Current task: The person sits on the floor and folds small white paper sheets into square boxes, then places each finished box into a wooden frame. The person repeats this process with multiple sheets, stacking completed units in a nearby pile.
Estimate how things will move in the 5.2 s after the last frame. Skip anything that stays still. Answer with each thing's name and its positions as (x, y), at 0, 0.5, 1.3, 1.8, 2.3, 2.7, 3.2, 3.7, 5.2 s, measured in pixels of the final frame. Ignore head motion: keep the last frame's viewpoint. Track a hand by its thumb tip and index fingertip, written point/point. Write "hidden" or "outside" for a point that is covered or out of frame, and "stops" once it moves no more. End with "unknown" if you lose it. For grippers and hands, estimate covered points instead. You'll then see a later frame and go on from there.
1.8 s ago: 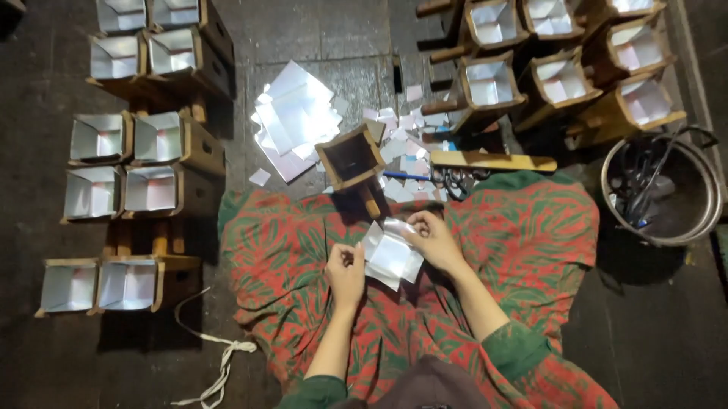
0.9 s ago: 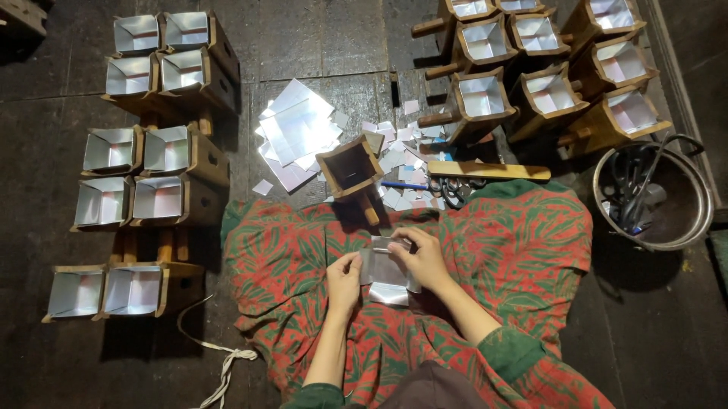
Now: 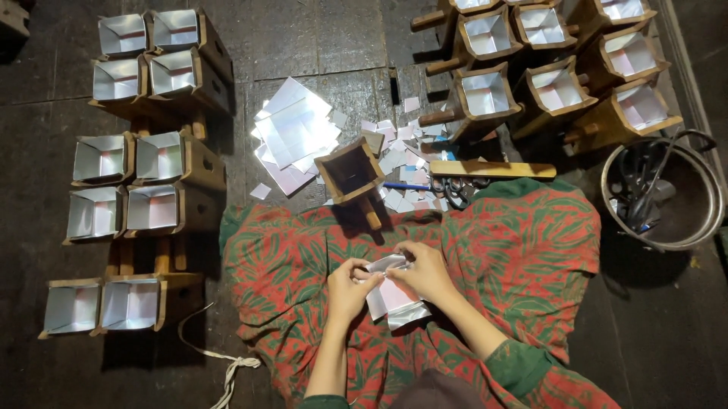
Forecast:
left hand: (381, 278)/(371, 267) (379, 272)/(367, 268) (379, 274)/(365, 270) (378, 274)/(367, 271) (369, 263)/(363, 268) (370, 262)/(362, 269) (371, 262)/(363, 269) (371, 264)/(360, 269) (367, 259)/(363, 260)
right hand: (388, 275)/(395, 254) (384, 268)/(397, 252) (394, 260)/(402, 258) (380, 264)/(401, 255) (397, 254)/(397, 247) (400, 264)/(400, 255) (393, 264)/(400, 253) (378, 274)/(397, 256) (399, 248)/(400, 244)

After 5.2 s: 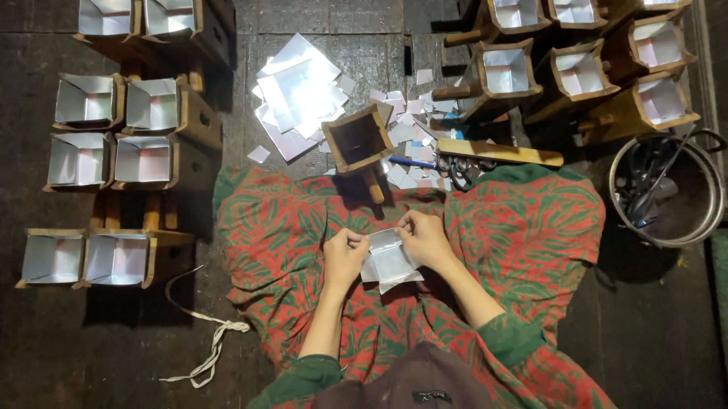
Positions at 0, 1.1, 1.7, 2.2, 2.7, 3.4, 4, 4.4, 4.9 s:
folded silver sheet box: (390, 261) (392, 262) (392, 234) (395, 230) (393, 239) stops
left hand: (365, 240)/(361, 241) (370, 248)/(362, 241) (368, 233)/(364, 227) (378, 232)/(376, 221) (382, 220)/(373, 210) (375, 218)/(365, 215) (372, 211)/(365, 214) stops
right hand: (398, 232)/(400, 227) (402, 232)/(401, 227) (409, 221)/(416, 198) (406, 212)/(414, 197) (388, 219)/(401, 200) (383, 210)/(402, 207) (400, 214)/(399, 205) (402, 217)/(404, 208) (389, 219)/(405, 206)

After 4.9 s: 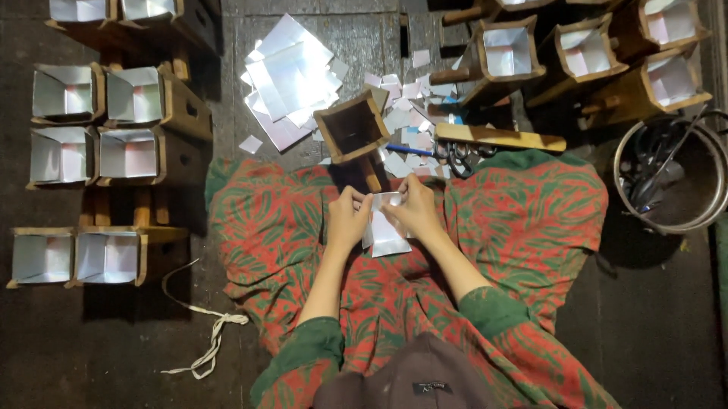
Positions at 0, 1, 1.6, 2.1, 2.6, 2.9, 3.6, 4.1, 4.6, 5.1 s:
folded silver sheet box: (386, 226) (390, 225) (386, 204) (391, 227) stops
left hand: (369, 196)/(363, 201) (370, 200)/(362, 203) (352, 193)/(350, 198) (380, 207)/(373, 198) (376, 206)/(364, 199) (376, 206)/(364, 199) (373, 208)/(364, 202) (372, 201)/(364, 203) (369, 200)/(364, 200) (377, 208)/(368, 204)
right hand: (386, 207)/(401, 194) (387, 191)/(395, 186) (408, 195)/(411, 179) (388, 206)/(397, 193) (396, 201)/(406, 186) (401, 199)/(405, 188) (373, 201)/(402, 199) (387, 195)/(402, 192) (405, 196)/(404, 189) (397, 202)/(404, 193)

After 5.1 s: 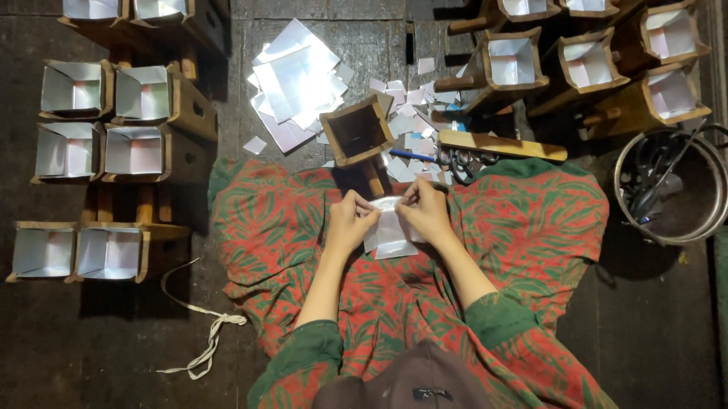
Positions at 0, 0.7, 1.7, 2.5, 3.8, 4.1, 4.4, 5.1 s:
folded silver sheet box: (390, 228) (394, 213) (379, 193) (384, 197) (378, 208) (378, 201) (376, 207) (380, 213)
left hand: (377, 212)/(368, 208) (368, 195)/(362, 196) (383, 214)/(375, 195) (369, 205)/(352, 187) (385, 214)/(365, 218) (371, 211)/(362, 208) (371, 214)/(364, 207) (386, 218)/(382, 223)
right hand: (398, 207)/(405, 198) (408, 197)/(414, 189) (445, 201)/(463, 202) (419, 205)/(419, 209) (408, 220)/(415, 231) (433, 233)/(440, 253) (458, 207)/(450, 225) (412, 230)/(420, 248)

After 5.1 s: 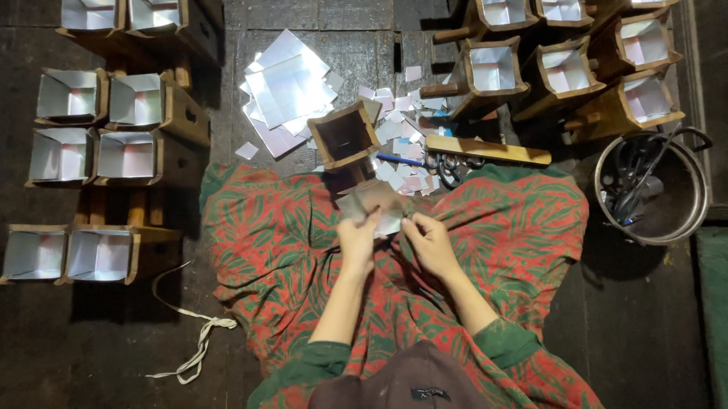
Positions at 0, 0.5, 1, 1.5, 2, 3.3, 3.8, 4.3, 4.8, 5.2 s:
folded silver sheet box: (374, 206) (362, 201) (367, 216) (354, 201) (371, 215) (361, 220) (333, 215) (367, 232) (375, 230) (366, 223)
left hand: (380, 210)/(377, 216) (359, 207)/(353, 205) (366, 209)/(362, 212) (340, 194)/(338, 195) (358, 207)/(352, 195) (362, 225)/(351, 231) (311, 215)/(309, 217) (349, 229)/(344, 207) (369, 230)/(367, 219) (364, 224)/(352, 222)
right hand: (405, 220)/(413, 238) (435, 214)/(424, 219) (396, 237)/(402, 246) (439, 233)/(434, 237) (413, 229)/(404, 232) (388, 239)/(395, 246) (448, 248)/(453, 237) (405, 240)/(405, 253) (403, 253)/(414, 272) (438, 225)/(413, 222)

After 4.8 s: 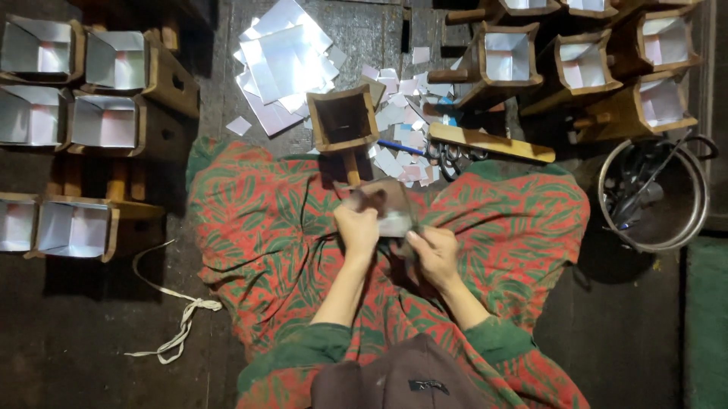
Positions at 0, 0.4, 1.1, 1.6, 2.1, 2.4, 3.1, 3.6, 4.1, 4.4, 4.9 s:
folded silver sheet box: (381, 208) (373, 200) (364, 188) (379, 215) (331, 151) (347, 103) (347, 119) (351, 126) (349, 120) (348, 117) (353, 110)
square wooden frame with handle: (342, 120) (342, 120) (342, 120) (342, 120) (342, 120) (342, 120) (342, 120) (342, 120) (347, 116) (347, 112) (351, 103)
left hand: (374, 208)/(374, 196) (371, 200)/(359, 197) (347, 190)/(349, 189) (370, 205)/(373, 194) (319, 145)/(302, 129) (335, 102)/(320, 97) (319, 130)/(315, 126) (326, 132)/(323, 128) (325, 123)/(312, 113) (331, 123)/(311, 103) (354, 137)/(317, 93)
right hand: (410, 233)/(420, 253) (449, 207)/(424, 202) (419, 240)/(418, 254) (415, 215)/(418, 227) (423, 172)/(427, 161) (385, 96)/(382, 99) (384, 99)/(385, 102) (372, 112)/(378, 115) (367, 108)/(376, 100) (348, 118)/(368, 77) (358, 111)/(370, 78)

